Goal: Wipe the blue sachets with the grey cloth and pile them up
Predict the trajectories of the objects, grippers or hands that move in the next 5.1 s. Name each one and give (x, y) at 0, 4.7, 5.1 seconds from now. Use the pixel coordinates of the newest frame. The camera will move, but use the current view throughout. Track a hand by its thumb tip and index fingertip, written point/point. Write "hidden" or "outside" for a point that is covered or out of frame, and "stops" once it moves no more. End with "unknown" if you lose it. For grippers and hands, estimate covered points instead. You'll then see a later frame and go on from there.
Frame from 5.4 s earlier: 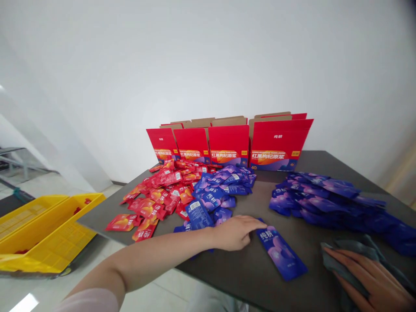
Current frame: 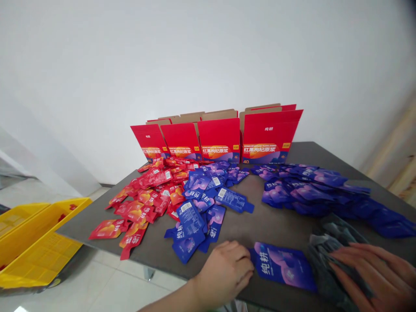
grey cloth: (344, 260) (355, 269) (339, 268)
blue sachet: (282, 265) (286, 252) (271, 247)
left hand: (255, 274)/(253, 273) (268, 238)/(272, 244) (253, 250)/(265, 224)
right hand: (334, 268)/(329, 256) (325, 260)/(322, 248) (273, 251)/(269, 242)

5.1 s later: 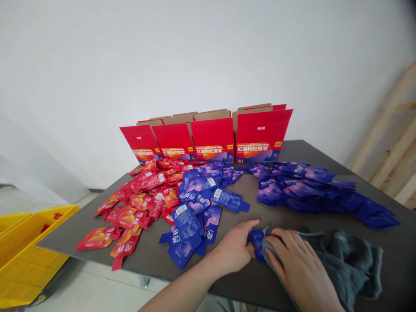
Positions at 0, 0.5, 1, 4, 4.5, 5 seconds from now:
grey cloth: (332, 262) (338, 261) (340, 261) hidden hidden hidden
blue sachet: (268, 245) (271, 245) (276, 251) (269, 173) hidden hidden
blue sachet: (229, 200) (229, 200) (229, 200) (229, 200) (237, 202) (303, 278)
left hand: (250, 250)/(261, 223) (249, 250)/(257, 226) (250, 250)/(259, 226) (265, 175)/(274, 178) (236, 208)/(241, 196) (280, 239)/(278, 243)
right hand: (270, 249)/(265, 241) (284, 256)/(279, 248) (301, 251)/(295, 241) unknown

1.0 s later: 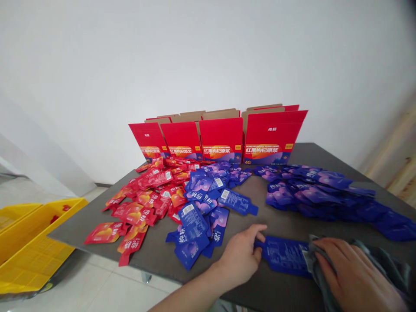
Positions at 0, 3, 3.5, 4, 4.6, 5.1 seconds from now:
grey cloth: (358, 273) hidden hidden hidden (376, 288) (354, 277)
blue sachet: (286, 257) (279, 176) hidden hidden hidden hidden
blue sachet: (237, 202) (237, 202) (252, 205) (354, 302) (343, 294) (317, 283)
left hand: (258, 254)/(268, 229) (275, 177)/(284, 181) (243, 209)/(248, 198) (291, 245)/(290, 249) (252, 252)/(267, 251) (265, 262)/(270, 256)

